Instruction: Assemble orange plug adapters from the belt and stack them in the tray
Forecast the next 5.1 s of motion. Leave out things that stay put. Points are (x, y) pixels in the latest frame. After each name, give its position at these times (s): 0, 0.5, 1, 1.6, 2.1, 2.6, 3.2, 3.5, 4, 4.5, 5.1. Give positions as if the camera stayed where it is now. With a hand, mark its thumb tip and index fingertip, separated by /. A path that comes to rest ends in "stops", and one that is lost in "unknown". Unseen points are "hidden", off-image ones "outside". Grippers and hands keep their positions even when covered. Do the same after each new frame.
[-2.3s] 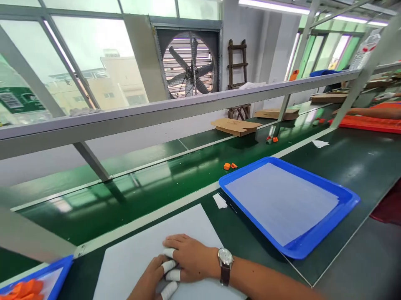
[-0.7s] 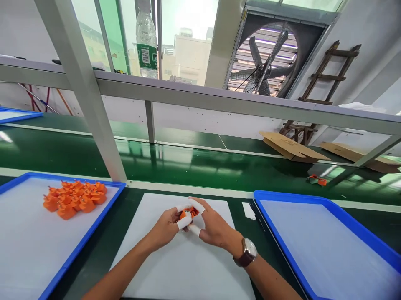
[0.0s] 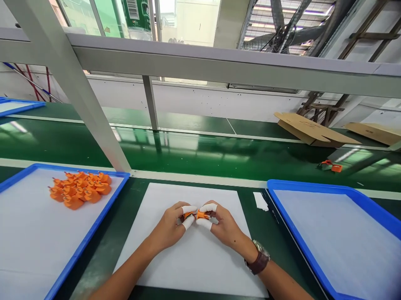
orange plug adapter: (197, 216) (198, 213) (202, 213) (203, 213) (205, 214) (196, 207) (183, 204) (118, 195) (79, 210) (84, 209) hidden
left hand: (191, 218)/(199, 211) (194, 213)/(195, 208) (193, 220)/(199, 208) (193, 220)/(199, 213) (195, 220)/(199, 212) (186, 216)/(193, 201) (183, 211)/(183, 201) (123, 202)/(115, 190) (80, 216)/(74, 215) (119, 212)/(123, 207) (187, 212)/(201, 204)
right hand: (199, 222)/(200, 216) (201, 219)/(198, 215) (204, 215)/(202, 212) (204, 220)/(202, 217) (204, 216)/(204, 215) (211, 210)/(208, 214) (209, 220)/(200, 218) (210, 223)/(203, 224) (211, 224)/(202, 223) (211, 223)/(202, 224) (203, 219)/(202, 219)

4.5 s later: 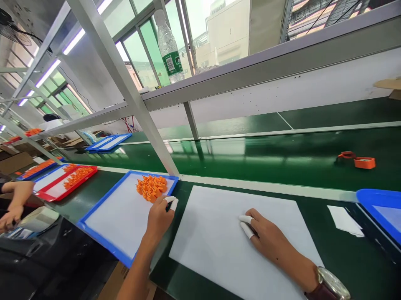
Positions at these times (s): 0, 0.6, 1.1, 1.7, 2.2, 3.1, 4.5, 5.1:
orange plug adapter: (359, 161) (359, 161) (359, 161) (294, 153) (212, 194) (235, 204) (246, 201) (241, 201)
left hand: (173, 203)/(175, 200) (228, 213)/(243, 208) (227, 213)/(240, 209) (231, 213)/(239, 214) (229, 198)/(236, 197) (236, 214)/(241, 207) (238, 217)/(245, 211) (239, 216)/(240, 205)
right hand: (256, 230)/(245, 228) (246, 223)/(245, 223) unknown

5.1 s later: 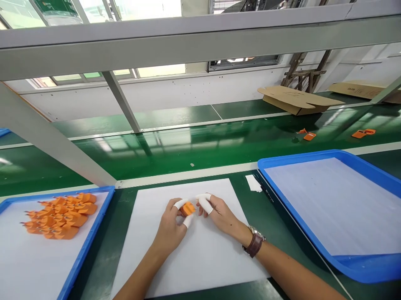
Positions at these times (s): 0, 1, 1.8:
orange plug adapter: (187, 209) (102, 222) (68, 239)
left hand: (190, 213)/(190, 201) (118, 216)/(110, 205) (87, 239)/(87, 239)
right hand: (200, 202)/(196, 206) (203, 219)/(194, 221) (204, 220)/(196, 223)

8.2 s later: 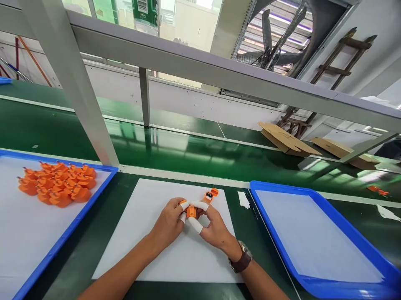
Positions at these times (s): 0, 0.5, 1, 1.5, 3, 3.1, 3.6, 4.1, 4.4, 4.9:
orange plug adapter: (190, 210) (194, 208) (193, 208) (191, 210) (183, 200) (183, 197) (58, 206) (67, 204) hidden hidden
orange plug adapter: (211, 196) (211, 196) (211, 196) (211, 196) (211, 196) (211, 196) (211, 196) (209, 194) (208, 192) (190, 202)
left hand: (180, 213)/(192, 204) (189, 213)/(196, 202) (188, 215)/(195, 200) (189, 215)/(193, 202) (190, 207)/(186, 197) (188, 204)/(184, 194) (68, 213)/(56, 205) (72, 211)/(58, 207) (148, 203)/(143, 187) (194, 209)/(191, 192)
right hand: (193, 219)/(190, 204) (196, 213)/(195, 205) (198, 213)/(195, 203) (196, 215)/(193, 207) (197, 216)/(191, 215) (196, 218)/(189, 217) (203, 224)/(192, 224) (212, 198)/(216, 189) (214, 201)/(211, 200) (200, 211)/(197, 208)

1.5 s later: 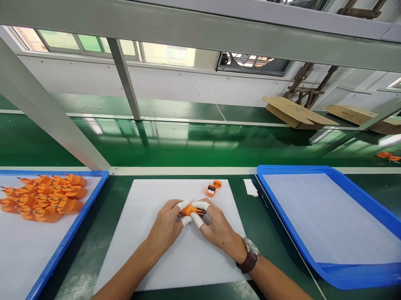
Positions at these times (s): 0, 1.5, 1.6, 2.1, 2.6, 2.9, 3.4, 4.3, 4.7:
orange plug adapter: (190, 210) (181, 200) (179, 197) (38, 228) (49, 223) hidden hidden hidden hidden
orange plug adapter: (213, 188) (213, 188) (213, 188) (213, 188) (211, 187) (210, 185) (190, 200) (189, 207) (189, 208)
left hand: (189, 215)/(192, 201) (188, 208)/(184, 195) (185, 205)/(181, 193) (51, 234)/(36, 227) (56, 230)/(40, 228) (138, 212)/(130, 194) (193, 209)/(189, 189) (188, 210)/(186, 200) (188, 209)/(188, 201)
right hand: (197, 215)/(191, 207) (197, 216)/(191, 215) (197, 218)/(189, 217) (206, 222)/(194, 224) (213, 193)/(217, 182) (216, 195)/(213, 194) (201, 211)/(197, 208) (201, 214)/(196, 206) (198, 213)/(194, 207)

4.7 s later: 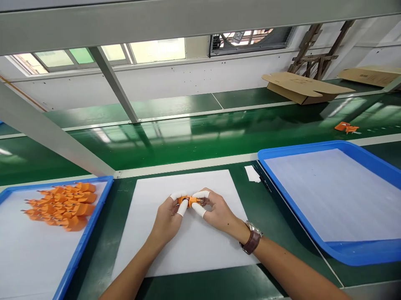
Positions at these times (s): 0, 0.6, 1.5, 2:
left hand: (186, 202)/(187, 195) (187, 210)/(189, 192) (185, 208)/(187, 204) (187, 210)/(190, 200)

